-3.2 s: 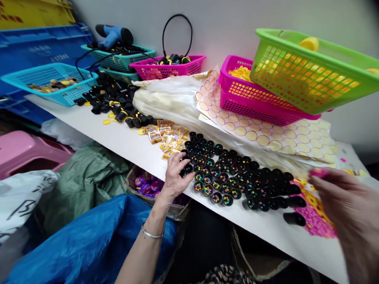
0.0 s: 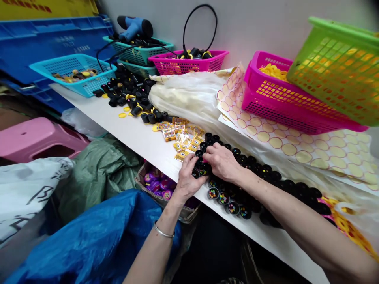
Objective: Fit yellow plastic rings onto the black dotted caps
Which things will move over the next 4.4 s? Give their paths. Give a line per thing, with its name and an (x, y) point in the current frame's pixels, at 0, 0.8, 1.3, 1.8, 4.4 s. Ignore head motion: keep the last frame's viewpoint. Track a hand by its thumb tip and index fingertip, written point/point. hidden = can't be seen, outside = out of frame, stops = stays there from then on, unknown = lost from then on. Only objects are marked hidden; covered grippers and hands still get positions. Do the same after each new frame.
left hand: (206, 175)/(201, 158) (208, 172)/(201, 156) (191, 166)/(193, 160) (193, 173)/(194, 161) (211, 187)/(204, 176)
right hand: (210, 161)/(206, 164) outside unknown

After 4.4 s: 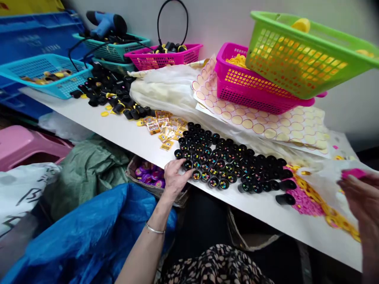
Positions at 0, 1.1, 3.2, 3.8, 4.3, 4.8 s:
small pink scoop cap: (354, 174) hidden (326, 150) (198, 131) (206, 129) hidden
left hand: (193, 169)/(187, 160) (188, 171)/(184, 163) (183, 131)/(183, 129) (183, 133)/(185, 130) (183, 133)/(185, 130) (185, 131)/(183, 128)
right hand: (344, 177)/(358, 173) (191, 164)/(191, 166) (301, 150)/(306, 147) (200, 132)/(198, 136) (206, 131)/(203, 131) unknown

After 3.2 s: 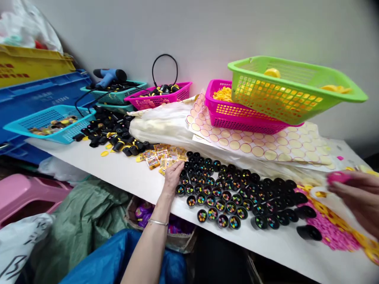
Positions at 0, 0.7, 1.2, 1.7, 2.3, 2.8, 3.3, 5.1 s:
small pink scoop cap: (339, 177) (199, 162) (207, 161) hidden hidden (363, 177) (210, 157) hidden
right hand: (312, 179)/(315, 173) (202, 163)/(200, 167) (207, 163)/(205, 162) unknown

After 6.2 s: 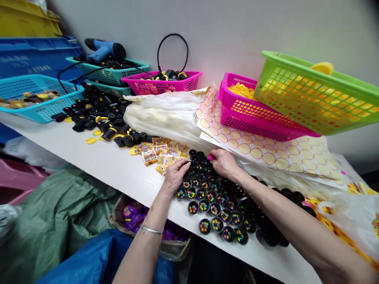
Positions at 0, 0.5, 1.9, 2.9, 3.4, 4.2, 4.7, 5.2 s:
small pink scoop cap: (211, 157) (212, 157) outside (335, 197) (203, 173) hidden hidden (360, 201)
left hand: (191, 164)/(192, 163) (190, 164)/(191, 162) (191, 163)/(188, 159) (190, 163)/(189, 160) (190, 164)/(192, 164) (187, 163)/(190, 164) (186, 161)/(188, 164) (185, 158)/(181, 157)
right hand: (213, 161)/(210, 161) (212, 162)/(208, 160) outside (330, 201)/(328, 195) (206, 174)/(203, 177) unknown

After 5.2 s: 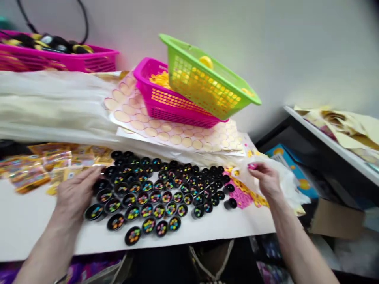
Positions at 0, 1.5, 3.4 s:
small pink scoop cap: (253, 166) (125, 171) (251, 165)
left hand: (107, 168)/(105, 167) (112, 175)/(119, 172) (114, 168)/(112, 164)
right hand: (253, 169)/(256, 167) (125, 173)/(123, 175) (248, 171)/(250, 164)

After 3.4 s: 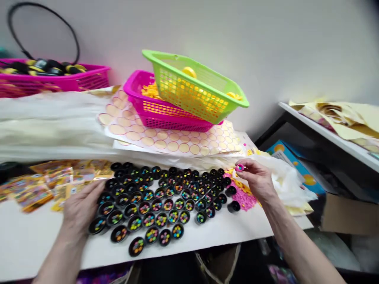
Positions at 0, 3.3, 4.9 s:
small pink scoop cap: (240, 167) (229, 161) hidden
left hand: (105, 183)/(103, 180) (104, 186)/(105, 183) (107, 188)/(111, 179)
right hand: (238, 173)/(240, 166) (226, 167)/(228, 161) unknown

